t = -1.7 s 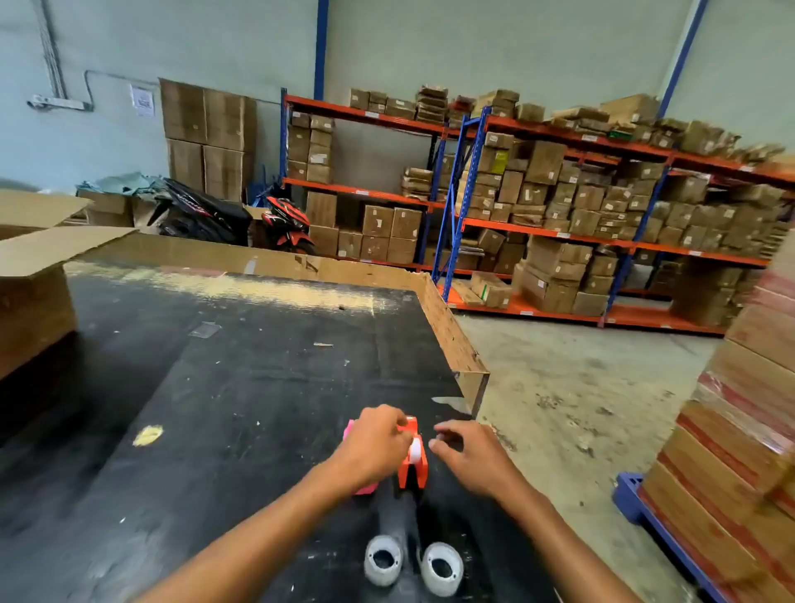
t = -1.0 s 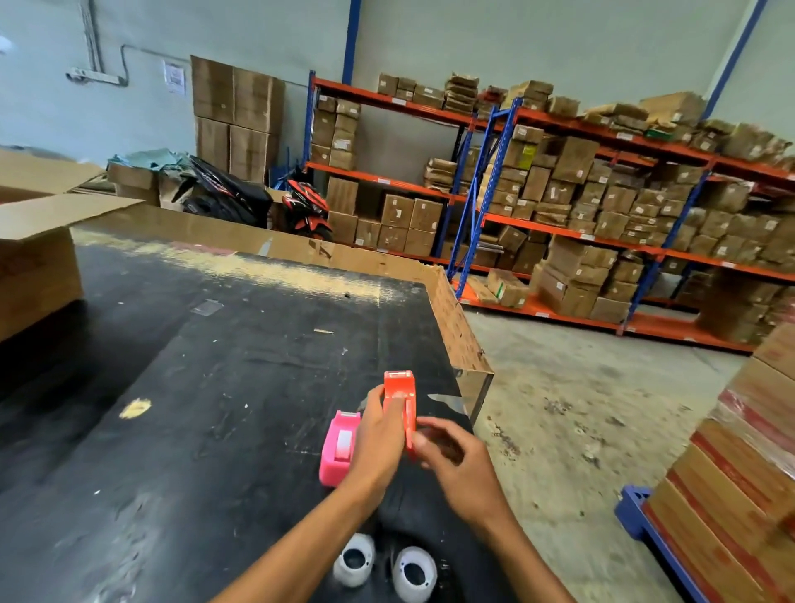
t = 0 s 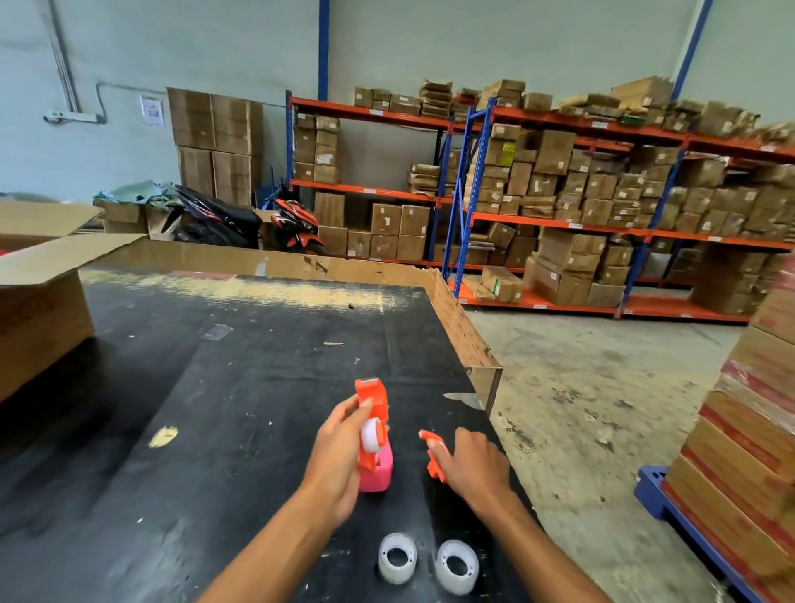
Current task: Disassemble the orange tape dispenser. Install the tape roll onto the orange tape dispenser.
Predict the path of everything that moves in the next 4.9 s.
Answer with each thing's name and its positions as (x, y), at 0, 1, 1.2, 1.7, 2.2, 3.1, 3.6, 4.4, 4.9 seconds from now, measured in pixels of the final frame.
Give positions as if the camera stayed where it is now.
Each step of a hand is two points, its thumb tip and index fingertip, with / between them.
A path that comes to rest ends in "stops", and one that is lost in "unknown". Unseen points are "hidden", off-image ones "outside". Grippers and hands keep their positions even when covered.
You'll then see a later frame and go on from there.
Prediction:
orange tape dispenser body: (371, 416) (404, 479) (399, 482) (400, 479) (376, 464) (380, 464) (372, 462) (377, 437) (406, 439)
orange dispenser side cover: (435, 455) (444, 471) (444, 471) (444, 471) (446, 468) (402, 465) (387, 474) (391, 453) (425, 450)
clear tape roll: (456, 566) (454, 567) (448, 541) (409, 492) (379, 478) (383, 479) (377, 482) (383, 456) (415, 458)
empty white tape core: (371, 435) (490, 541) stops
left hand: (375, 402)/(380, 394) (407, 451)/(414, 442) (403, 456)/(407, 438) (406, 458)/(415, 443) (374, 446)/(382, 428) (379, 440)/(390, 427) (370, 440)/(380, 422) (372, 414)/(382, 396) (405, 416)/(430, 425)
right hand: (431, 435)/(456, 449) (447, 547)/(451, 502) (436, 549)/(437, 521) (405, 519)/(402, 471) (436, 436)/(441, 452) (399, 476)/(399, 443) (387, 478)/(388, 453) (394, 444)/(386, 425) (412, 443)/(410, 427)

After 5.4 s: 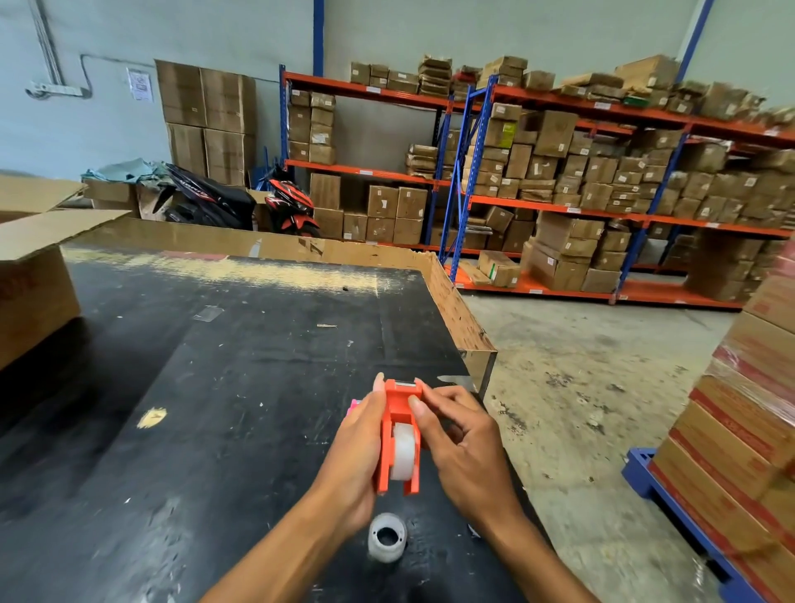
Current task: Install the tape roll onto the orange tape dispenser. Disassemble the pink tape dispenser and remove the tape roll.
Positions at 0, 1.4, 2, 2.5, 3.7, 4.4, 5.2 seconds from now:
orange tape dispenser body: (397, 426) (321, 480) (452, 407) (455, 409) (393, 432) stops
orange dispenser side cover: (416, 441) (397, 467) (446, 427) (437, 435) hidden hidden hidden
clear tape roll: (402, 451) (381, 477) (438, 430) (427, 429) hidden hidden (422, 430)
empty white tape core: hidden hidden (364, 429) (364, 429) (362, 428) (387, 405) (379, 456)
small clear plastic spindle: hidden hidden hidden hidden hidden (390, 405) (377, 459)
left hand: (390, 377)/(424, 397) (379, 393)/(412, 424) (408, 389)/(436, 409) (417, 402)/(432, 422) (382, 462)/(358, 444) (359, 407)/(362, 398) (383, 435)/(396, 465)
right hand: (413, 399)/(406, 376) (393, 391)/(391, 405) (438, 412)/(431, 413) (431, 412)/(431, 437) (372, 440)/(370, 440) (384, 422)/(383, 392) (382, 462)/(374, 437)

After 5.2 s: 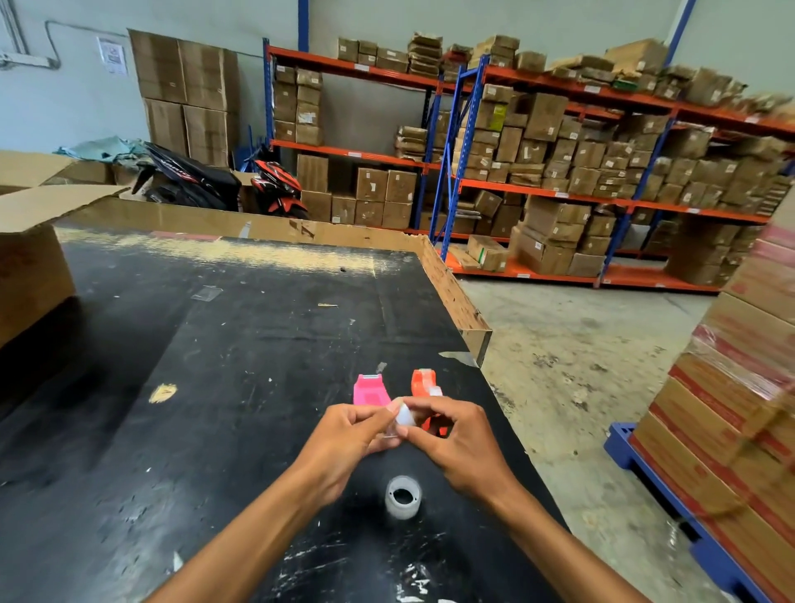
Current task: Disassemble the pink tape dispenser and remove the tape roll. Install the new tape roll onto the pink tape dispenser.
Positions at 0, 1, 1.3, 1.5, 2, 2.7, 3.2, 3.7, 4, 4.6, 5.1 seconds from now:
clear tape roll: (402, 497) (402, 497) (402, 488) (382, 429) (372, 432) (376, 418) (379, 421) (375, 418) (376, 399) (376, 392) (373, 401)
empty white tape core: (402, 418) (444, 491) stops
small clear plastic spindle: (395, 424) (373, 449) (363, 450) (352, 444) (359, 434) (371, 427) (379, 422) (376, 419) hidden hidden hidden
left hand: (400, 402)/(413, 429) (375, 440)/(376, 435) (360, 439)/(362, 437) (347, 434)/(351, 431) (360, 428)/(374, 418) (369, 417)/(376, 406) (374, 416)/(390, 413) (386, 415)/(386, 410) (379, 396)/(385, 401) (361, 410)/(367, 395) (361, 408)/(366, 396)
right hand: (400, 426)/(393, 403) (426, 483)/(419, 462) (380, 496)/(402, 481) (374, 448)/(376, 415) (368, 454)/(367, 407) (371, 438)/(375, 392) (370, 436)/(371, 395) (372, 433)/(369, 391) (373, 410)/(369, 386) (374, 394)/(370, 387) (369, 396)/(370, 410)

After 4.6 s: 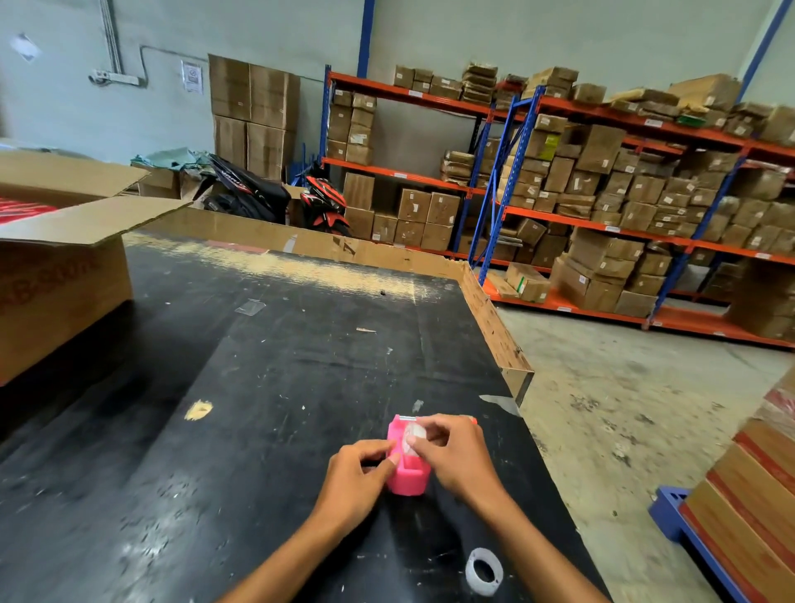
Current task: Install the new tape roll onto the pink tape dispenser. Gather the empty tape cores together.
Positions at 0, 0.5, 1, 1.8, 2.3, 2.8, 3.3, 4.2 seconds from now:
empty white tape core: (540, 561) (540, 561) (540, 561) (540, 561) (540, 561) (540, 561) (540, 561) (482, 545)
empty white tape core: (484, 571) (484, 571) (484, 571) (484, 571) (484, 571) (484, 571) (484, 571) (428, 533)
left hand: (396, 456)/(403, 440) (396, 455)/(402, 441) (400, 452)/(402, 439) (398, 453)/(399, 438) (397, 453)/(400, 439) (398, 453)/(396, 437) (403, 452)/(403, 433) (444, 552)/(433, 533)
right hand: (411, 441)/(408, 432) (406, 443)/(404, 457) (404, 443)/(402, 429) (409, 431)/(408, 432) (401, 402)/(401, 405) (399, 404)/(403, 421) (416, 413)/(408, 416) (472, 561)/(468, 529)

